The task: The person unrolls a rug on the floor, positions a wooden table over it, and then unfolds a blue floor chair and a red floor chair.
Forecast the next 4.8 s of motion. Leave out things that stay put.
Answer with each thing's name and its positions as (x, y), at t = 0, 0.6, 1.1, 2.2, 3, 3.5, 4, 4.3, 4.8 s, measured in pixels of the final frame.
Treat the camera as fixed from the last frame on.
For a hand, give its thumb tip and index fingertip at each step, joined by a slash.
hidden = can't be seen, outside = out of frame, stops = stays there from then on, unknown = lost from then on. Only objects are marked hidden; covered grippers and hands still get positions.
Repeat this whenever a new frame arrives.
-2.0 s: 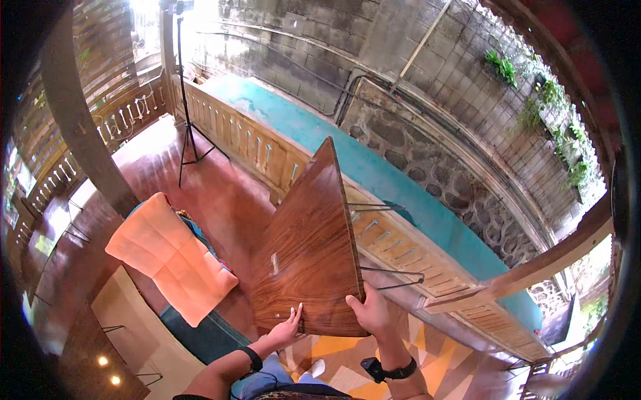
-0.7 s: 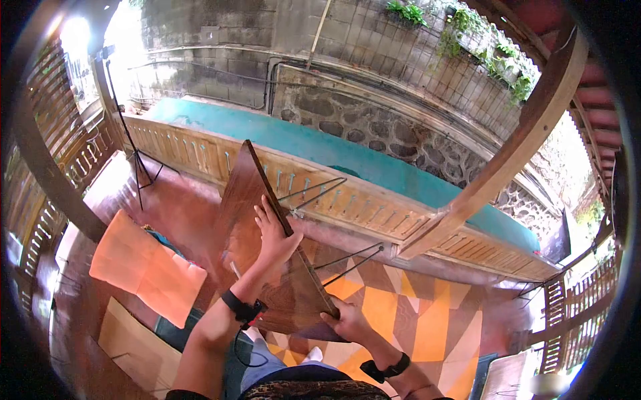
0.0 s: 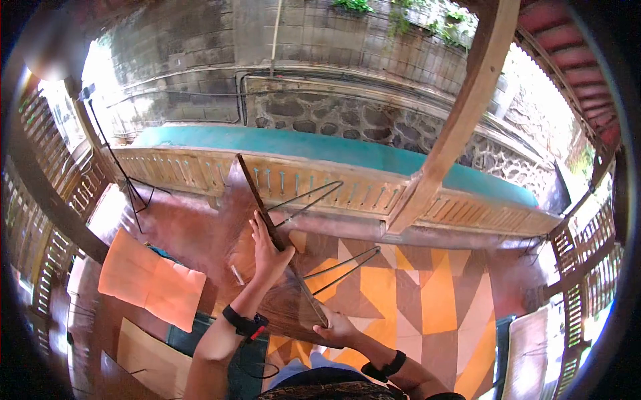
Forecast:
dark wooden low table with tape patch: (262, 262) (301, 303) (388, 355) (446, 320) (467, 311) (456, 311) (447, 318) (442, 323) (438, 326)
left hand: (292, 246)/(254, 213) (340, 312)/(306, 269) (444, 352)/(437, 321) (503, 310)/(501, 292) (487, 345)/(484, 329) (433, 353)/(440, 339) (439, 355)/(448, 345) (442, 354)/(452, 344) (441, 360)/(450, 348)
right hand: (314, 328)/(314, 301) (341, 387)/(345, 360) outside/(430, 394) (492, 366)/(493, 352) (508, 336)/(513, 319) (509, 330)/(512, 315) (500, 336)/(501, 330) (490, 341)/(491, 340) (486, 346)/(493, 342)

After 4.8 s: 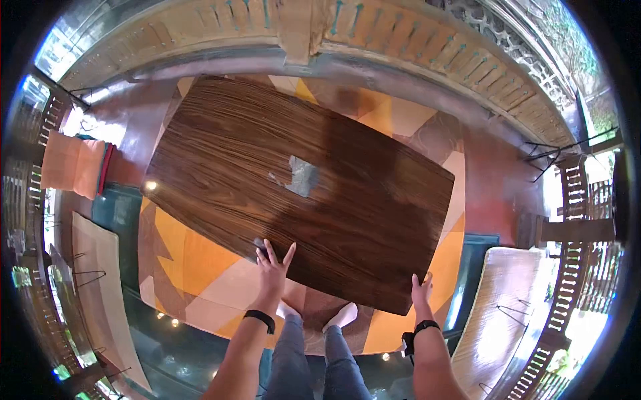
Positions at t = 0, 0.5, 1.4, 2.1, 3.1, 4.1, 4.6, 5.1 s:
dark wooden low table with tape patch: (301, 192) (270, 178) (257, 163) (261, 193) (271, 217) (315, 227) (309, 233) (306, 232)
left hand: (276, 262)/(294, 244) (193, 259)/(184, 234) (148, 187)/(142, 176) (150, 227)/(146, 224) (155, 261)/(147, 254) (305, 310)/(332, 294) (296, 318)/(324, 305) (297, 319)/(325, 305)
right hand: (412, 276)/(431, 272) (304, 283)/(303, 278) (220, 254)/(227, 260) (238, 271)/(238, 272) (250, 297)/(249, 301) (428, 313)/(441, 309) (415, 319)/(420, 322) (374, 330)/(403, 305)

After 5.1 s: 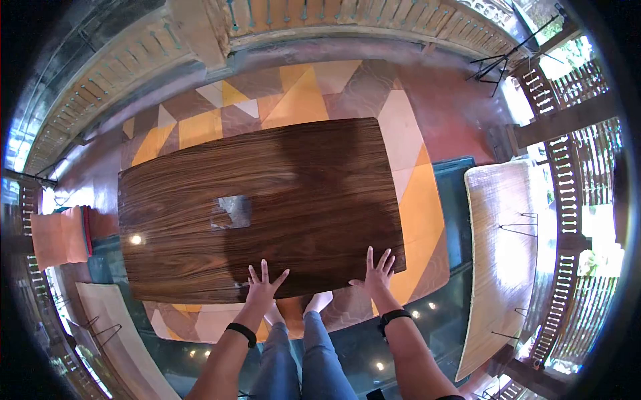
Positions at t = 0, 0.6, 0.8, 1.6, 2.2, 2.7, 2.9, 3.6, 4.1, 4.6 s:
dark wooden low table with tape patch: (258, 210) (251, 211) (252, 206) (235, 203) stops
left hand: (269, 293)/(288, 270) (271, 291)/(288, 271) (275, 295)/(290, 263) (271, 285)/(292, 265) (212, 320)/(210, 309) outside outside outside (123, 386)/(126, 386) (76, 344)/(77, 343)
right hand: (352, 283)/(371, 248) (390, 249)/(401, 248) (391, 239)/(402, 237) (361, 270)/(363, 248) (350, 298)/(349, 290) (280, 355)/(279, 349) (219, 367)/(219, 360) (153, 299)/(157, 293) (74, 280)/(76, 276) (63, 273)/(65, 268)

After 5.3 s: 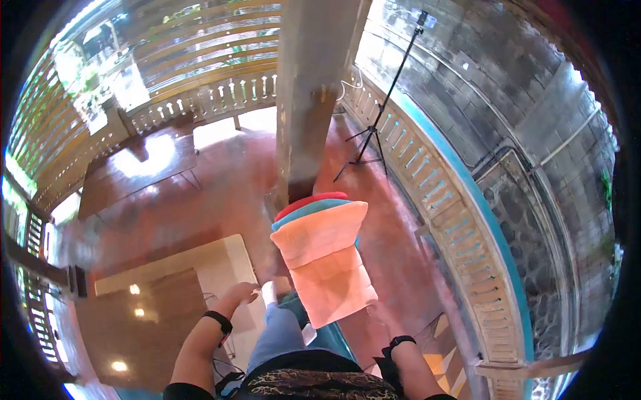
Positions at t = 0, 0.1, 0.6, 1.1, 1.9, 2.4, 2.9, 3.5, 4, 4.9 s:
orange floor chair: (324, 260) (324, 260) (328, 259) (330, 264) (326, 271) (334, 282) (349, 305) (358, 381) outside hidden
left hand: (257, 296)/(258, 289) (261, 283)/(263, 276) (290, 240)/(289, 218) (291, 245)/(291, 231) (292, 256)/(293, 242) (296, 270)/(301, 256) (353, 259)/(369, 247) (420, 376)/(435, 376) outside unknown
right hand: (367, 308)/(365, 304) (363, 301)/(361, 297) (341, 272)/(341, 268) (348, 261)/(354, 247) (356, 225)/(354, 223) (385, 258)/(381, 253) (399, 336)/(408, 329) outside unknown

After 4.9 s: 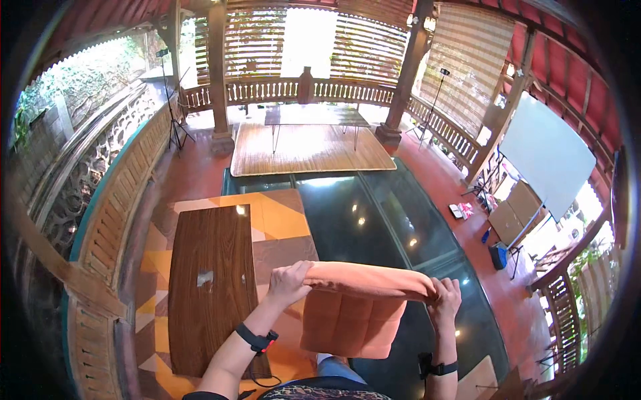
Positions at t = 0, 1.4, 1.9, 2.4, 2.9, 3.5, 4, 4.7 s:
orange floor chair: (358, 305) (281, 87) (270, 72) (270, 63) (271, 63) (276, 63) (283, 60) (288, 61)
left hand: (310, 281)/(311, 265) (265, 89)/(260, 85) (259, 73)/(256, 70) (263, 63)/(261, 62) (266, 62)/(265, 61) (275, 62)/(276, 60) (282, 58)/(283, 56) (286, 60)/(287, 58)
right hand: (429, 294)/(432, 281) (302, 78)/(300, 72) (289, 63)/(288, 59) (288, 55)/(287, 53) (287, 57)/(287, 55) (289, 60)/(290, 59) (297, 58)/(297, 56) (298, 61)/(299, 59)

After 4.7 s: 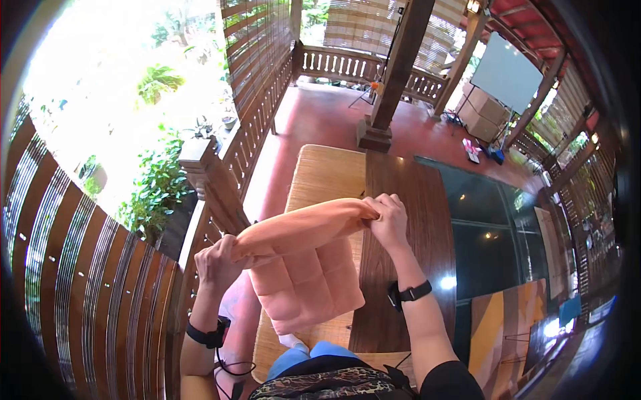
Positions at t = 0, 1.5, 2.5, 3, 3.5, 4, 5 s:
orange floor chair: (306, 260) (317, 215) (314, 235) (313, 237) stops
left hand: (249, 256)/(233, 244) (293, 253)/(285, 242) (281, 244)/(278, 228) (279, 250)/(271, 231) (281, 253)/(277, 232) (279, 260)/(269, 240) (282, 245)/(276, 246)
right hand: (371, 214)/(367, 203) (307, 203)/(305, 199) (349, 294)/(359, 280) (358, 307)/(371, 291) (360, 316)/(369, 303) (359, 317)/(369, 302) (349, 316)/(366, 302)

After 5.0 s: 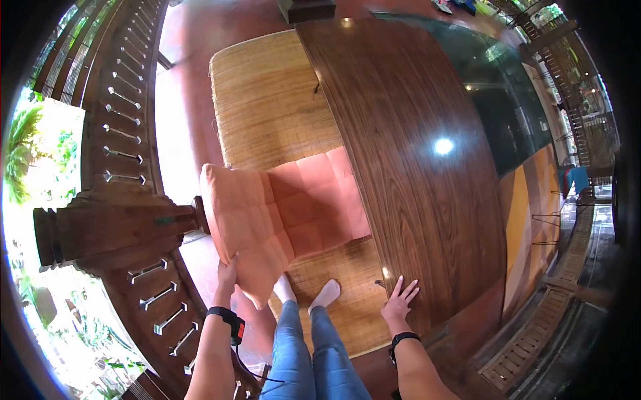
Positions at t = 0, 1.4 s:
orange floor chair: (278, 218) (315, 325)
left hand: (237, 253)/(231, 251) (358, 355)/(360, 335)
right hand: (386, 305)/(404, 278) (402, 399)/(407, 389)

